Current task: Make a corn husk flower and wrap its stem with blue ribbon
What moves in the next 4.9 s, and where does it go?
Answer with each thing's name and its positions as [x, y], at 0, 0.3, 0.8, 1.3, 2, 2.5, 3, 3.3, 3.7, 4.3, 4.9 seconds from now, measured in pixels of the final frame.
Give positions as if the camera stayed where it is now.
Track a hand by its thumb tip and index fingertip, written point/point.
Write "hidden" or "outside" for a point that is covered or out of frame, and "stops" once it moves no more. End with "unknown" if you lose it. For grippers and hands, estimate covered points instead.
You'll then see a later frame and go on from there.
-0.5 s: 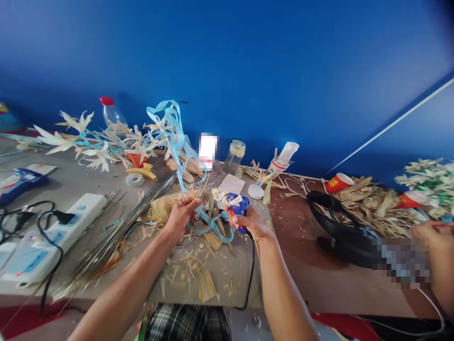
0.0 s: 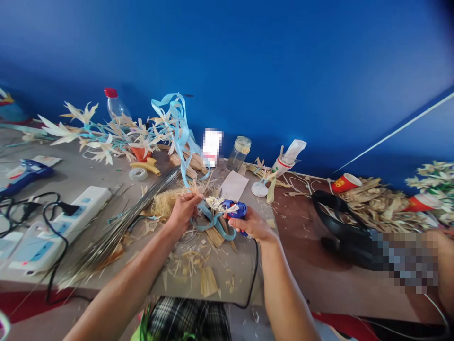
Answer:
blue hot glue gun: [236, 210] [233, 211] [231, 211] [231, 212] [232, 211] [231, 211] [232, 210] [231, 210] [232, 210] [242, 208] [243, 198]
right hand: [228, 221]/[226, 218] [225, 220]/[225, 218] [222, 221]/[224, 218] [224, 221]/[227, 220] [224, 219]/[228, 218] [222, 219]/[227, 218] [222, 219]/[227, 222] [222, 219]/[228, 222] [222, 219]/[228, 223] [231, 214]/[233, 218] [237, 206]/[243, 202]

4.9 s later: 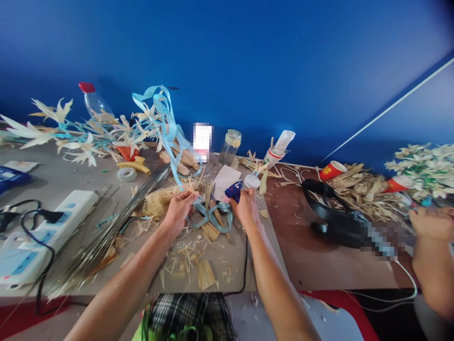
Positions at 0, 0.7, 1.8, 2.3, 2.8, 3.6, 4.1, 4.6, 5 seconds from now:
corn husk flower: [191, 189] [206, 194] [213, 203] [220, 203] [218, 201] [219, 198] [218, 196] [219, 194] [225, 195]
light blue ribbon: [209, 214] [213, 213] [215, 222] stops
left hand: [201, 193]/[195, 200] [213, 202]/[207, 210] [221, 219]/[215, 225] [219, 219]/[216, 226] [218, 220]/[212, 223] [219, 219]/[218, 224] [220, 217]/[215, 221] [221, 215]/[216, 220] [220, 212]/[218, 220]
right hand: [231, 199]/[236, 195] [223, 194]/[217, 201] [213, 213]/[218, 213] [214, 212]/[220, 210] [215, 207]/[223, 206] [217, 202]/[225, 204] [215, 201]/[224, 203] [218, 206]/[217, 209] [216, 205]/[222, 208]

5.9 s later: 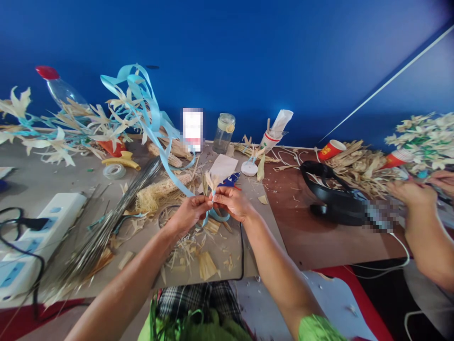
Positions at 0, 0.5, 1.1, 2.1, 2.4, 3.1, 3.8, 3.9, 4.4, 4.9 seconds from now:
corn husk flower: [212, 184] [216, 188] [216, 183] [218, 181] [209, 185] [197, 183] [195, 181] [193, 182] [191, 185] [186, 186]
left hand: [217, 203]/[214, 211] [215, 203]/[210, 211] [218, 209]/[214, 209] [206, 194]/[208, 191] [209, 196]/[212, 198] [203, 192]/[203, 195] [200, 190]/[200, 189] [200, 190]/[201, 191] [201, 189]/[200, 193] [203, 189]/[201, 194]
right hand: [212, 198]/[213, 199] [215, 196]/[214, 200] [217, 194]/[216, 198] [218, 189]/[216, 192] [212, 196]/[210, 203] [208, 210]/[204, 207] [206, 198]/[206, 199] [206, 198]/[206, 200] [207, 197]/[206, 198] [205, 199]/[205, 196]

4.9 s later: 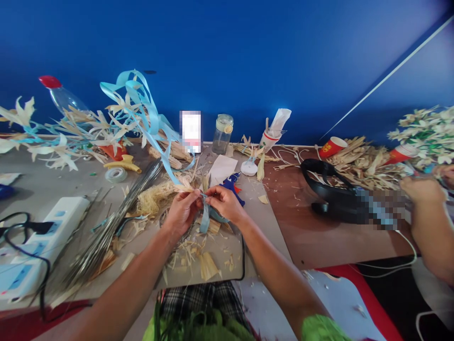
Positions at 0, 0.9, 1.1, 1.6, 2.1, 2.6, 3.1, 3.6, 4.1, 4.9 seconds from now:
corn husk flower: [186, 188] [184, 194] [183, 194] [181, 194] [178, 193] [179, 193] [180, 194] [179, 195] [181, 194] [176, 192]
left hand: [202, 190]/[200, 195] [202, 193]/[202, 190] [201, 192]/[200, 189] [198, 191]/[198, 189] [196, 191]/[195, 187] [197, 192]/[196, 188] [197, 191]/[197, 188] [198, 191]/[197, 189] [198, 191]/[198, 189] [194, 189]/[193, 186]
right hand: [205, 200]/[205, 197] [207, 197]/[212, 200] [210, 194]/[211, 194] [220, 184]/[221, 188] [255, 184]/[257, 193] [234, 190]/[236, 191] [236, 185]/[234, 186] [227, 185]/[225, 187] [202, 195]/[203, 184] [216, 188]/[212, 183]

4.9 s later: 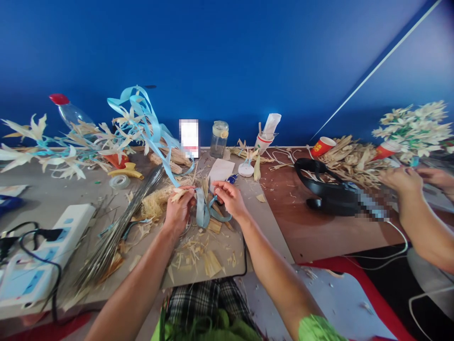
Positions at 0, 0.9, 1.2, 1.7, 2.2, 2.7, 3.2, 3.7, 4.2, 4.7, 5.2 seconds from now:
corn husk flower: [179, 194] [175, 189] [172, 190] [172, 191] [173, 194] [173, 194] [174, 194] [175, 197] [173, 196] [168, 194] [171, 193]
light blue ribbon: [201, 208] [194, 206] [193, 205] [194, 204] [197, 206] [197, 208] [196, 207] [198, 207] [198, 204] [192, 204] [194, 202]
black-handled scissors: hidden hidden hidden hidden hidden [211, 196] [208, 194] [208, 196] [212, 192] [228, 173] [235, 164]
left hand: [196, 191]/[194, 188] [187, 187]/[186, 185] [186, 188]/[187, 185] [186, 188]/[186, 185] [189, 190]/[190, 187] [189, 190]/[190, 188] [191, 191]/[191, 189] [192, 191]/[193, 188] [191, 191]/[191, 188] [186, 189]/[186, 186] [187, 189]/[187, 186]
right hand: [216, 189]/[211, 185] [217, 194]/[211, 192] [211, 188]/[212, 188] [200, 173]/[206, 167] [206, 191]/[206, 190] [215, 204]/[221, 206] [211, 202]/[215, 201] [206, 203]/[212, 197] [209, 198]/[210, 196] [219, 187]/[219, 173] [229, 169]/[224, 165]

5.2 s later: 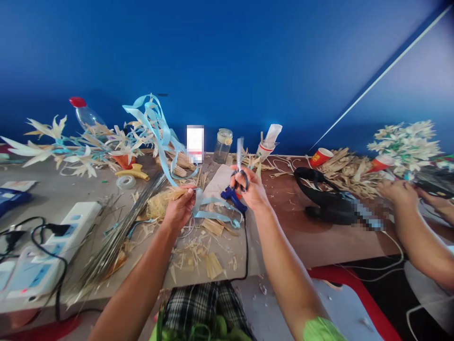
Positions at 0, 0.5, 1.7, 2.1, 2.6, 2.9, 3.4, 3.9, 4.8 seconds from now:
corn husk flower: [178, 193] [176, 194] [205, 214] [194, 203] [194, 202] [197, 203] [201, 204] stops
light blue ribbon: [199, 203] [198, 201] [214, 201] [197, 190] [196, 189] [199, 190] [203, 191] stops
black-handled scissors: [240, 169] [226, 191] [225, 185] [213, 203] [209, 204] [210, 208] [210, 206] stops
left hand: [193, 190]/[193, 188] [193, 189]/[189, 189] [213, 201]/[210, 200] [197, 190]/[194, 188] [195, 188]/[194, 186] [197, 189]/[195, 187] [202, 192]/[197, 194] [203, 194]/[198, 196] [204, 194]/[201, 196]
right hand: [234, 173]/[229, 169] [227, 201]/[220, 196] [220, 192]/[219, 185] [219, 215]/[209, 211] [212, 216]/[206, 213] [205, 217]/[203, 210] [204, 212]/[202, 208] [207, 207]/[205, 213] [205, 206]/[206, 215]

